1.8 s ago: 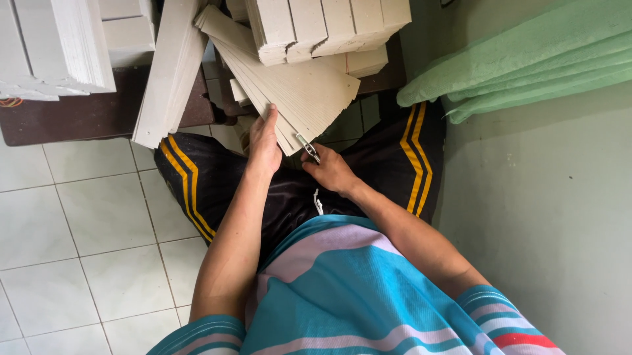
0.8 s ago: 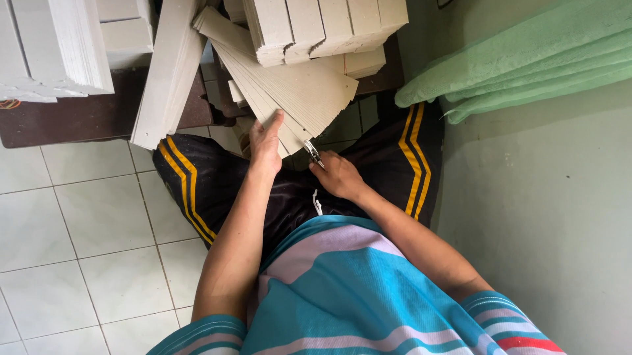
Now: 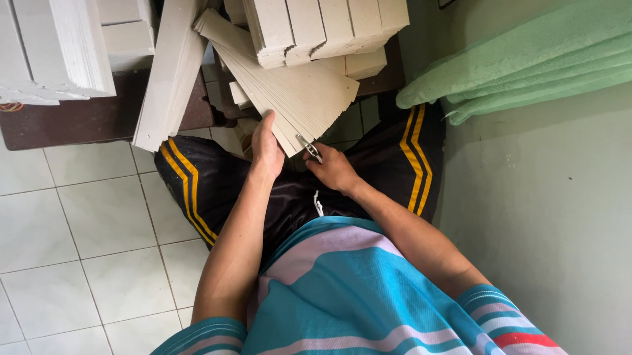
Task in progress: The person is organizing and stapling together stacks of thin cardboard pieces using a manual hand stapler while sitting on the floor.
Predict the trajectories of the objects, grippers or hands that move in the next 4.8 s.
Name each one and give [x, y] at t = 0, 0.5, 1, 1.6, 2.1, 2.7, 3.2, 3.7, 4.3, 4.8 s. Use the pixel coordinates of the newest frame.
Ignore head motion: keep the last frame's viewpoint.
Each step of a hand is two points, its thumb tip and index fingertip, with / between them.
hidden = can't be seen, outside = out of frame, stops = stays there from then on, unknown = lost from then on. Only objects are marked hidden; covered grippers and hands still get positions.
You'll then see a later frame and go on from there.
metal plier-style hand stapler: [309, 148] [313, 150] [303, 154] [304, 152] [306, 153] [353, 81] [323, 132] [338, 26] [333, 15] [346, 17]
bundle of thin cardboard strips: [282, 90] [283, 91] [282, 90] [282, 87] [282, 88] [286, 86] [271, 77] [245, 124] [193, 110] [181, 103]
left hand: [274, 110]/[276, 108] [280, 110]/[280, 115] [278, 110]/[279, 111] [278, 106]/[278, 105] [274, 104]/[273, 103] [283, 97]/[279, 100] [308, 98]/[290, 104] [275, 150]/[259, 142] [210, 160]/[193, 147] [182, 155]/[197, 136]
right hand: [305, 163]/[305, 158] [312, 162]/[317, 165] [302, 166]/[312, 174] [303, 168]/[303, 163] [313, 164]/[316, 160] [355, 87]/[348, 88] [322, 144]/[319, 141] [343, 47]/[369, 31] [324, 35]/[344, 12] [174, 82]/[196, 67]

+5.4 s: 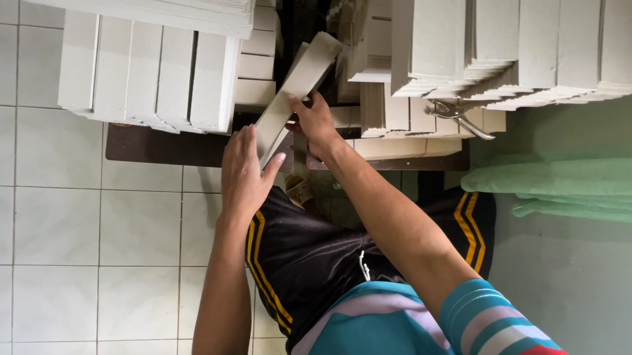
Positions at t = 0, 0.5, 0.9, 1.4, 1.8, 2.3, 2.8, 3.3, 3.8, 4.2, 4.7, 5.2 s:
bundle of thin cardboard strips: [293, 97] [289, 109] [288, 124] [291, 143] [280, 188] [253, 215] [225, 157] [225, 141] [234, 146] [235, 144] [247, 160] [281, 136]
left hand: [285, 153]/[253, 128] [270, 130]/[253, 123] [278, 148]/[267, 144] [296, 174]/[270, 151] [274, 233]/[245, 184] [229, 244]/[245, 202] [203, 181]/[187, 144] [230, 175]/[210, 142] [247, 169]/[233, 133] [261, 168]/[251, 131] [266, 180]/[250, 136] [309, 186]/[247, 125]
right hand: [292, 93]/[303, 91] [293, 108]/[302, 119] [290, 131]/[301, 136] [294, 150]/[303, 155] [292, 229]/[288, 225] [290, 237]/[253, 198] [250, 185]/[231, 135] [250, 169]/[233, 126] [254, 178]/[234, 126] [264, 178]/[248, 127] [304, 185]/[275, 145] [304, 222]/[291, 75]

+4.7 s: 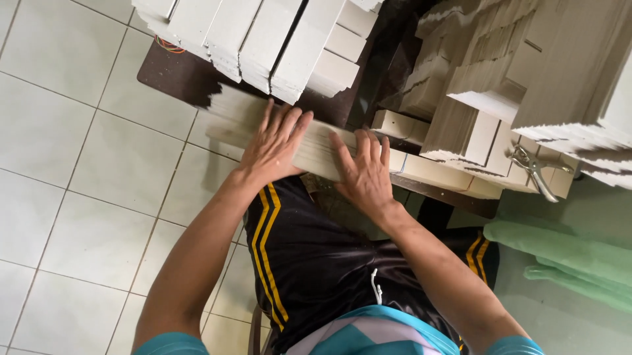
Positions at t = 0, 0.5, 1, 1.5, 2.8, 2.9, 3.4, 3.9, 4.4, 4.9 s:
bundle of thin cardboard strips: [296, 138] [405, 134] [358, 102] [360, 111] [290, 142] [281, 136] [272, 110] [271, 108] [266, 109] [297, 129]
left hand: [305, 165]/[311, 114] [384, 193]/[354, 107] [358, 170]/[320, 71] [380, 164]/[329, 76] [280, 172]/[290, 114] [272, 165]/[283, 111] [269, 137]/[259, 94] [253, 134]/[243, 80] [222, 130]/[211, 64] [252, 149]/[245, 95]
right hand: [341, 184]/[334, 133] [408, 238]/[498, 76] [345, 175]/[388, 65] [367, 191]/[426, 44] [326, 190]/[311, 125] [319, 171]/[303, 116] [300, 151]/[304, 97] [297, 148]/[309, 94] [325, 157]/[320, 101] [343, 182]/[338, 109]

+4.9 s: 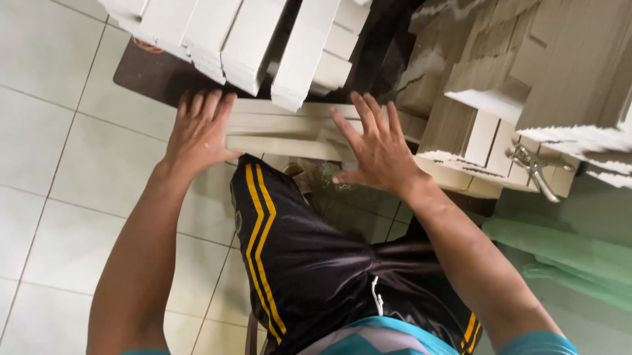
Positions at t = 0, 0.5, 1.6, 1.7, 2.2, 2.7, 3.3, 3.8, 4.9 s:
bundle of thin cardboard strips: [288, 130] [283, 128] [245, 117] [245, 117] [243, 116] [264, 129] [293, 144] [339, 160] [354, 121]
left hand: [241, 152]/[231, 96] [238, 155]/[227, 97] [197, 141]/[187, 81] [196, 140]/[187, 79] [194, 145]/[187, 79] [204, 155]/[196, 90] [233, 165]/[231, 105] [278, 180]/[272, 108] [279, 111]/[290, 95]
right hand: [338, 185]/[331, 109] [328, 167]/[325, 107] [312, 55]/[298, 66] [309, 56]/[297, 74] [274, 148]/[287, 99] [324, 168]/[309, 116] [358, 188]/[343, 134] [389, 216]/[407, 143] [364, 172]/[351, 84]

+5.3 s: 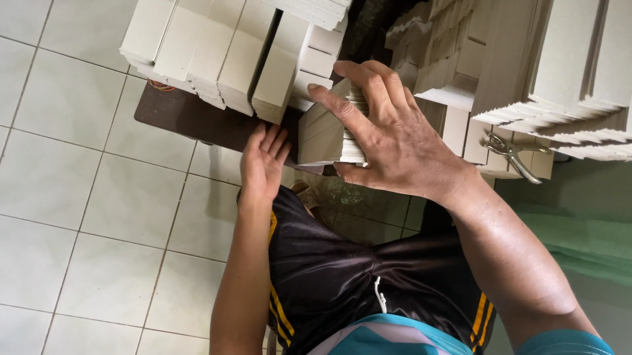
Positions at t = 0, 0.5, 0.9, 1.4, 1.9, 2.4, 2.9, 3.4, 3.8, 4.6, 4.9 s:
bundle of thin cardboard strips: [331, 126] [337, 130] [387, 197] [312, 158] [199, 21] outside outside outside outside outside outside
left hand: [262, 133]/[262, 122] [283, 189]/[278, 184] [298, 211]/[320, 203] [156, 212]/[173, 150] outside outside outside outside outside [274, 230]/[250, 211] [279, 215]/[259, 195]
right hand: [342, 164]/[315, 90] [340, 169]/[324, 90] [437, 273]/[479, 166] [411, 204]/[471, 79] [318, 39]/[356, 21] outside/[349, 12] outside/[330, 3] outside/[344, 6] outside/[353, 10] [452, 259]/[469, 242] [440, 246]/[450, 235]

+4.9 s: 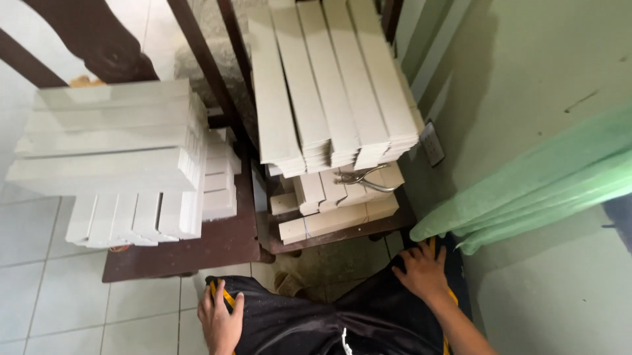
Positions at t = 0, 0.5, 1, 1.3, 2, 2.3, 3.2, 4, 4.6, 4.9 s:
stack of long cardboard strips: [273, 87] [273, 87] [273, 87] [273, 87] [273, 87] [299, 79] [300, 79] [300, 70] [297, 101] [304, 118]
left hand: [239, 293]/[221, 283] [252, 278]/[233, 266] [254, 277]/[237, 262] [255, 278]/[237, 262] [288, 193]/[270, 171] [301, 136]/[275, 143] [332, 132]/[283, 77] [320, 151]/[305, 85] [317, 149]/[309, 84] [313, 142]/[294, 82]
right hand: [393, 268]/[402, 254] [398, 257]/[406, 242] [401, 256]/[409, 243] [401, 254]/[409, 242] [402, 254]/[410, 241] [405, 253]/[412, 243] stops

